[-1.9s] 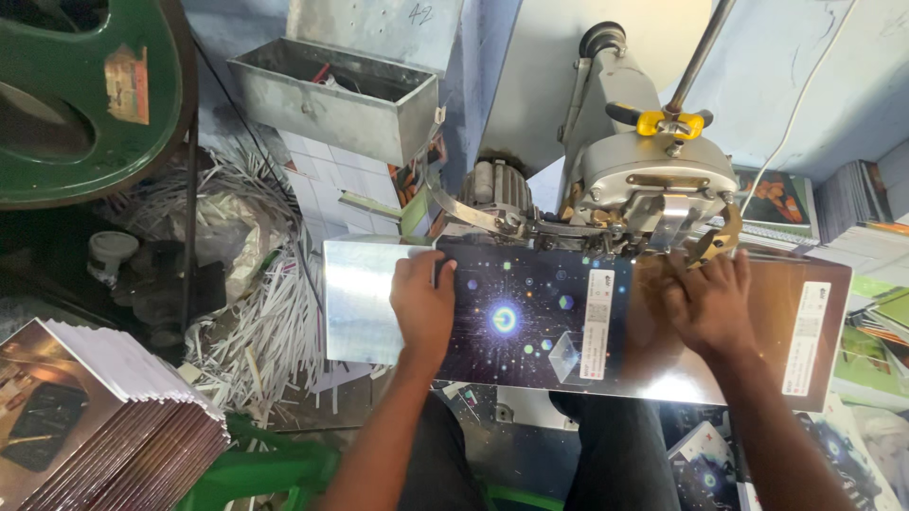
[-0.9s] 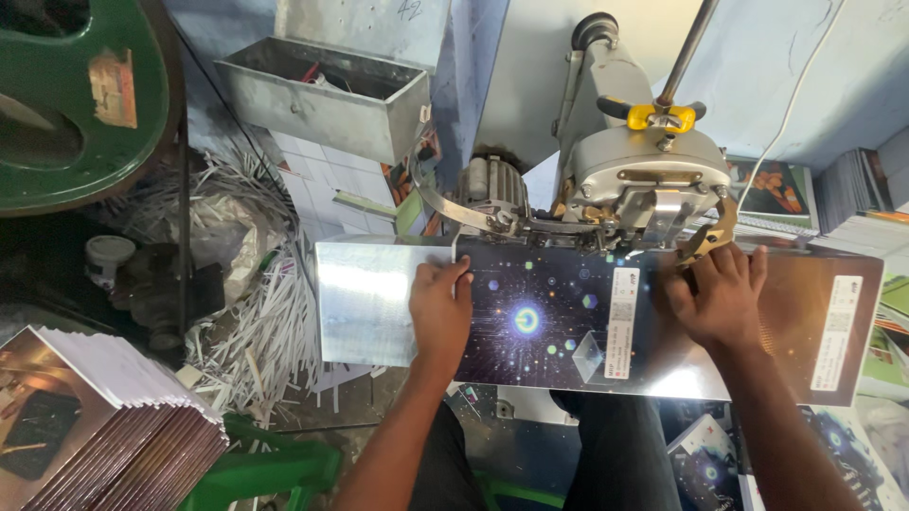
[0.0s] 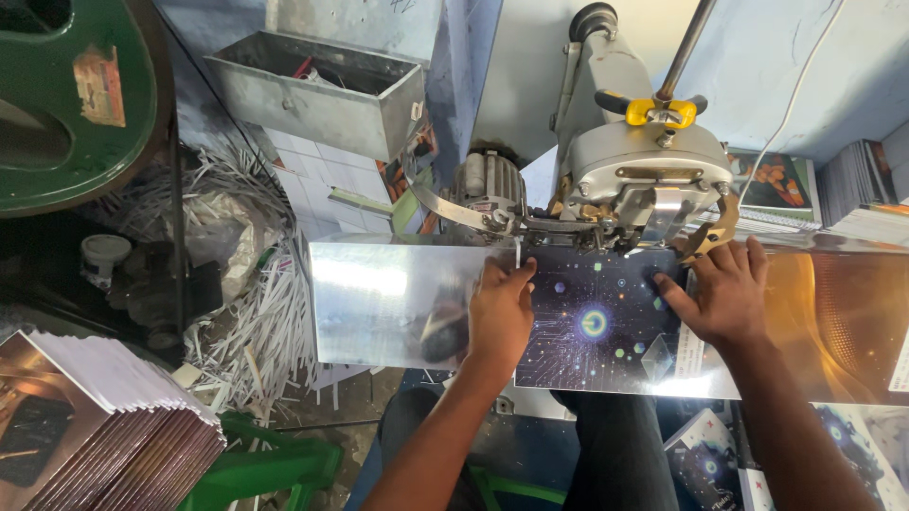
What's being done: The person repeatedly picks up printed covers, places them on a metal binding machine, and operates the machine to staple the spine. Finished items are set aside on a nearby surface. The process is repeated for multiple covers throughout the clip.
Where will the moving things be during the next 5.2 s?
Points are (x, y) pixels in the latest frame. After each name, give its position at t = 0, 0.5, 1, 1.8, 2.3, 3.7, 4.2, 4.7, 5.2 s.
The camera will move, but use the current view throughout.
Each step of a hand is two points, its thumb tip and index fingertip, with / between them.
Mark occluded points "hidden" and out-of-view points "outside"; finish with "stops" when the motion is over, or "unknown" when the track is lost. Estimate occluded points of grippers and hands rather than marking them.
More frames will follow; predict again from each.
blue and brown printed booklet: (733, 322) (755, 325) (791, 326) (797, 324) (836, 332) outside (897, 500) (907, 499) (907, 499)
left hand: (526, 284)/(535, 264) (547, 285)/(557, 264) (583, 286)/(592, 268) (587, 286)/(594, 262) (594, 291)/(598, 257) (594, 295)/(598, 262) (595, 298)/(599, 264) (597, 299)/(601, 263) (594, 309)/(599, 263)
right hand: (660, 282)/(680, 242) (646, 286)/(658, 243) (648, 288)/(665, 249) (758, 314)/(732, 239) (823, 315)/(818, 250) outside (906, 483)/outside outside (847, 320)/(858, 274)

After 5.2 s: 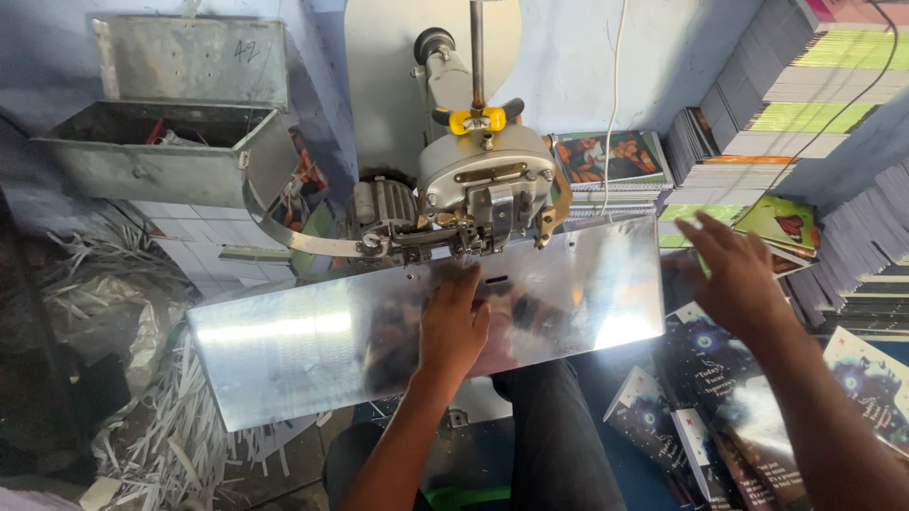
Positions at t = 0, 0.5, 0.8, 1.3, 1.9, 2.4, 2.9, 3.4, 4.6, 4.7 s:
left hand: (485, 307)/(477, 264) (423, 329)/(412, 297) (376, 348)/(359, 317) (256, 398)/(228, 373) outside outside outside outside/(76, 503) (89, 425)/(72, 429) (91, 426)/(70, 430)
right hand: (683, 262)/(680, 222) (546, 313)/(532, 281) (476, 326)/(449, 297) (348, 327)/(316, 299) (298, 330)/(280, 283) (296, 331)/(283, 287) (294, 331)/(282, 285) (215, 451)/(228, 395) (217, 447)/(209, 432) (219, 447)/(212, 432)

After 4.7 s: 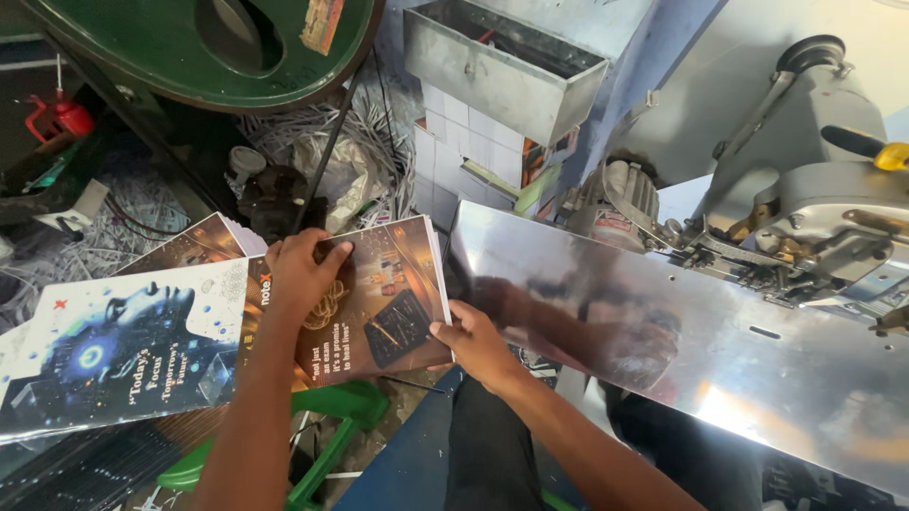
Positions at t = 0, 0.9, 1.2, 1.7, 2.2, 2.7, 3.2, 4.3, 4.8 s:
blue and brown printed booklet: (244, 332) (259, 323) (320, 317) (327, 318) (332, 316) (330, 324) (326, 317) (288, 275) (336, 201)
left hand: (348, 248)/(330, 242) (343, 251)/(323, 244) (275, 264)/(264, 251) (251, 264)/(214, 243) (164, 276)/(143, 256) (124, 356)/(139, 366) (99, 370)/(102, 358) (49, 299)/(38, 281) (83, 170)/(79, 162)
right hand: (433, 325)/(425, 309) (461, 340)/(448, 342) (511, 340)/(497, 338) (516, 340)/(502, 338) (521, 341)/(509, 342) (524, 336)/(511, 334) (542, 310)/(524, 301) (568, 292)/(567, 309) (569, 308)/(559, 300)

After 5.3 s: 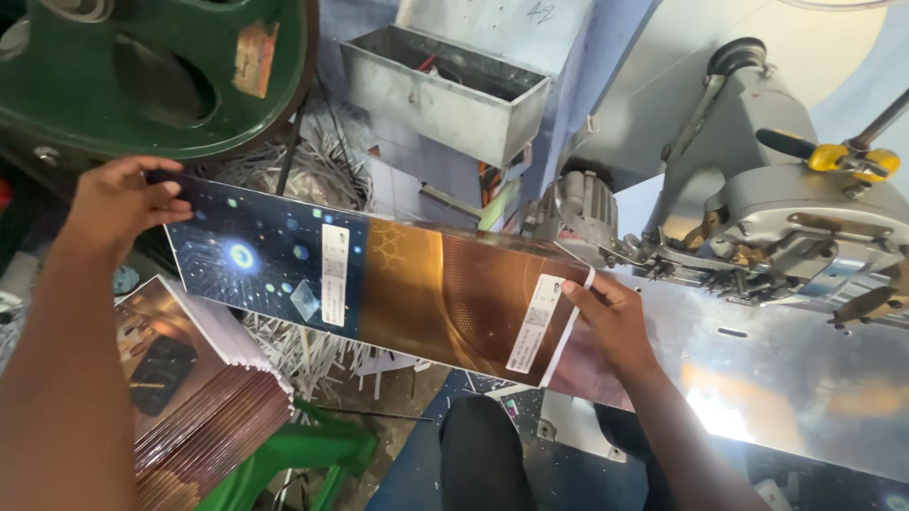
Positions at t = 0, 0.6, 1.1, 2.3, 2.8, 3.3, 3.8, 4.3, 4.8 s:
blue and brown printed booklet: (364, 281) (456, 299) (507, 314) (552, 325) (564, 328) (623, 344) (636, 348) (674, 357) (689, 360)
left hand: (173, 189)/(176, 170) (306, 209)/(312, 194) (355, 225)/(361, 208) (394, 233)/(400, 215) (406, 235)/(405, 217) (460, 255)/(456, 230) (471, 257)/(467, 230) (506, 263)/(500, 237) (520, 266)/(510, 237)
right hand: (567, 290)/(560, 276) (658, 301)/(662, 306) (716, 313)/(724, 329) (762, 337)/(780, 302) (775, 341)/(792, 304) (846, 360)/(858, 321) (857, 361)/(869, 322) (898, 366)/outside outside

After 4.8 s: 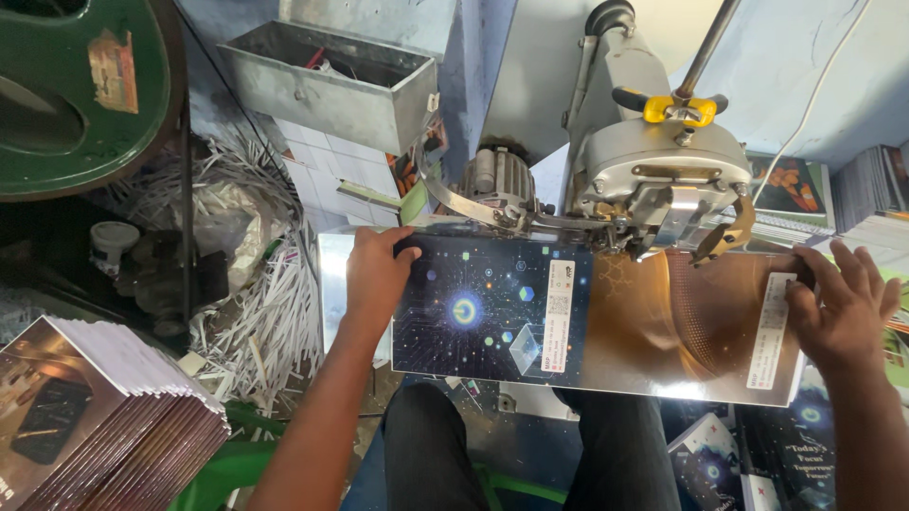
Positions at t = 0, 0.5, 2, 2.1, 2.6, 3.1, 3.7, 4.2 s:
blue and brown printed booklet: (588, 318) (636, 320) (731, 323) (737, 324) (751, 328) (790, 332) (812, 332) (801, 332)
left hand: (417, 252)/(404, 225) (450, 272)/(445, 247) (533, 284)/(538, 258) (537, 285)/(543, 259) (552, 285)/(559, 261) (586, 289)/(595, 265) (608, 291)/(615, 267) (603, 290)/(606, 261)
right hand: (794, 291)/(803, 259) (677, 278)/(692, 252) (696, 276)/(706, 245) (700, 275)/(717, 253) (686, 278)/(698, 257) (665, 284)/(681, 251) (684, 285)/(692, 249) (799, 325)/(772, 250)

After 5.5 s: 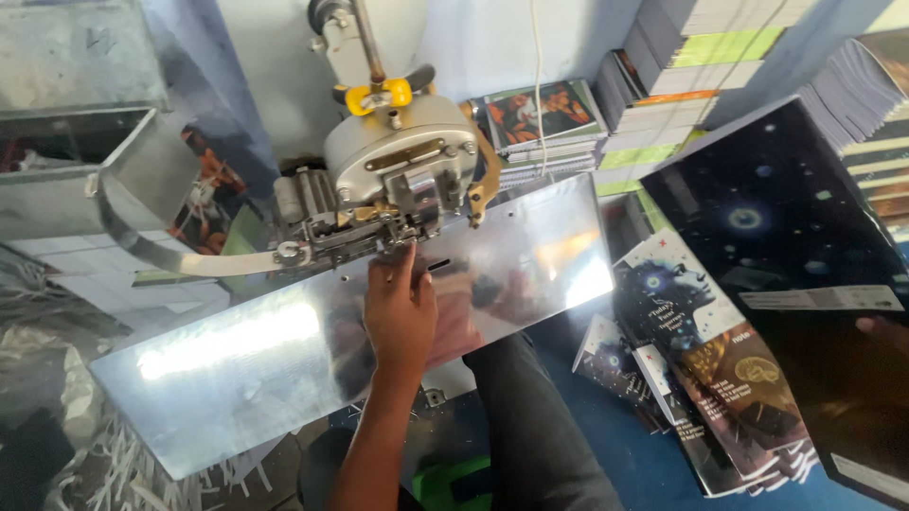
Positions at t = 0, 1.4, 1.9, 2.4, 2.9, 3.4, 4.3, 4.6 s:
blue and brown printed booklet: (810, 305) (812, 328) (716, 340) stops
left hand: (426, 278)/(412, 244) (423, 279)/(409, 249) (425, 282)/(409, 248) (421, 290)/(408, 247) (383, 306)/(360, 266) (315, 341)/(282, 303) outside outside
right hand: (823, 336)/(838, 310) (771, 340)/(803, 295) (764, 294)/(807, 245) (658, 223)/(685, 162) (547, 234)/(547, 181) (420, 277)/(403, 244) (259, 337)/(219, 305) (256, 339)/(222, 309)

